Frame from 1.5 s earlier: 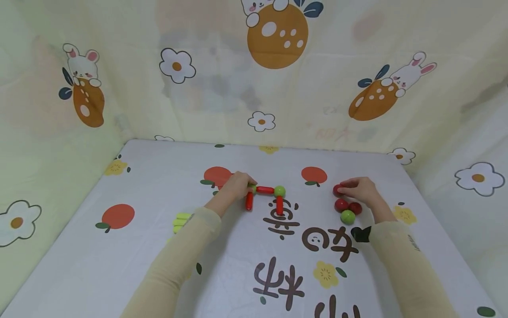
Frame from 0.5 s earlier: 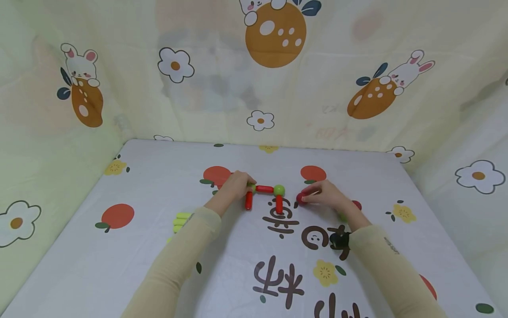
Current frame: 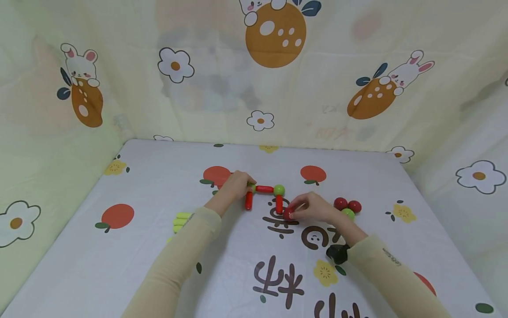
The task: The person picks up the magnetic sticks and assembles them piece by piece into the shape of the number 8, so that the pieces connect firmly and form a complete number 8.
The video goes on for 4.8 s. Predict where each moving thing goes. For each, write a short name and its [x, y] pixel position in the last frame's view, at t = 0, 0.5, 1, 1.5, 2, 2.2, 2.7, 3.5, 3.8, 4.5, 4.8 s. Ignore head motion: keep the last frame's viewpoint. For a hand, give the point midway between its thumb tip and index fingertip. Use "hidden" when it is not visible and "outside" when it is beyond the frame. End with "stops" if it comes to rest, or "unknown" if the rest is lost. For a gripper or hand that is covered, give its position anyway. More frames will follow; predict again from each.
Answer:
red magnetic ball: [288, 214] [278, 223] [261, 226] [249, 216] stops
left hand: [263, 185] [262, 185] [263, 185] [263, 185] [263, 185] [263, 185] [263, 185] [263, 188] [263, 204] [260, 214] [260, 214]
right hand: [296, 210] [285, 218] [269, 220] [259, 212] [257, 210] [257, 210] [259, 210] [280, 202] [294, 199] [329, 188] [338, 189]

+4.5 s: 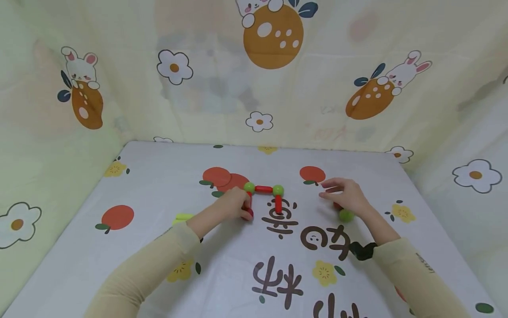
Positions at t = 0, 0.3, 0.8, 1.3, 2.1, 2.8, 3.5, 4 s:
red magnetic ball: [338, 206] [338, 206] [338, 204] [334, 204] [308, 210] [287, 220] [280, 218] [280, 216]
right hand: [327, 188] [337, 189] [341, 197] [338, 198] [315, 207] [293, 217] [286, 215] [286, 214]

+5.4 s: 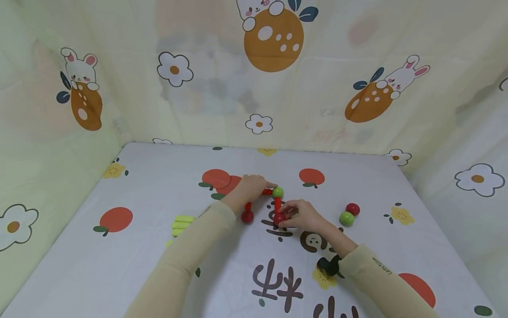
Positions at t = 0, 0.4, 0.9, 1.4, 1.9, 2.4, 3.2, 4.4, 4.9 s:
lime green magnetic stick: [184, 218] [184, 218] [184, 218] [184, 218] [184, 218] [184, 218] [185, 219] [188, 213] [205, 210]
left hand: [276, 189] [277, 189] [275, 187] [263, 197] [260, 197] [237, 190] [196, 212] [197, 210] [214, 209]

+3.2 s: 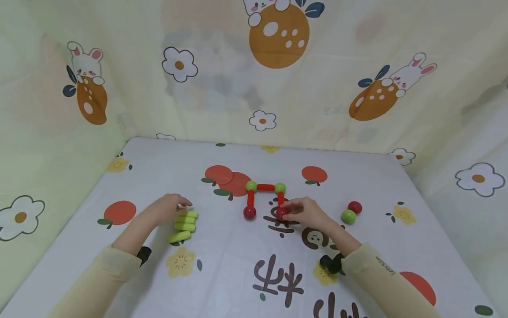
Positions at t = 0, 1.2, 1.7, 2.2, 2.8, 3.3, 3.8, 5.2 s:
red magnetic ball: [249, 213] [249, 213] [249, 213] [249, 213] hidden hidden hidden [253, 203]
lime green magnetic stick: [188, 214] [191, 209] [208, 206] [236, 205] [264, 209] [268, 213] [267, 213] [266, 204]
left hand: [199, 207] [200, 206] [216, 205] [244, 205] [269, 208] [273, 210] [271, 209] [264, 201]

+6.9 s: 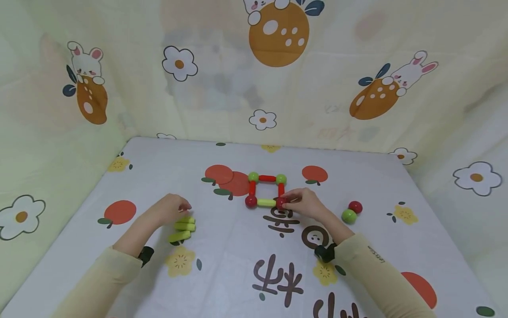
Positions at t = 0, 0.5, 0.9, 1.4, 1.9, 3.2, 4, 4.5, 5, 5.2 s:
lime green magnetic stick: [186, 220] [187, 219] [188, 218] [202, 208] [219, 208] [250, 215] stops
left hand: [201, 209] [196, 216] [197, 216] [209, 207] [227, 207] [257, 217] [258, 217] [255, 219] [242, 212] [233, 210]

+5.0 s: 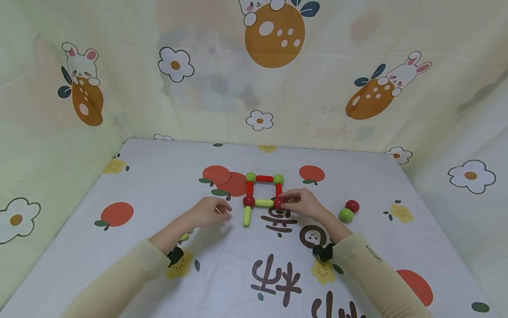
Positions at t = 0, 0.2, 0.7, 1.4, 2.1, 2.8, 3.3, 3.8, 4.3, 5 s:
lime green magnetic stick: [182, 227] [182, 227] [182, 227] [183, 227] [185, 224] [200, 210] [221, 203] [245, 213] [267, 218] [275, 220]
left hand: [240, 213] [230, 210] [204, 213] [191, 225] [194, 222] [211, 209] [230, 204] [253, 213] [274, 219] [284, 219]

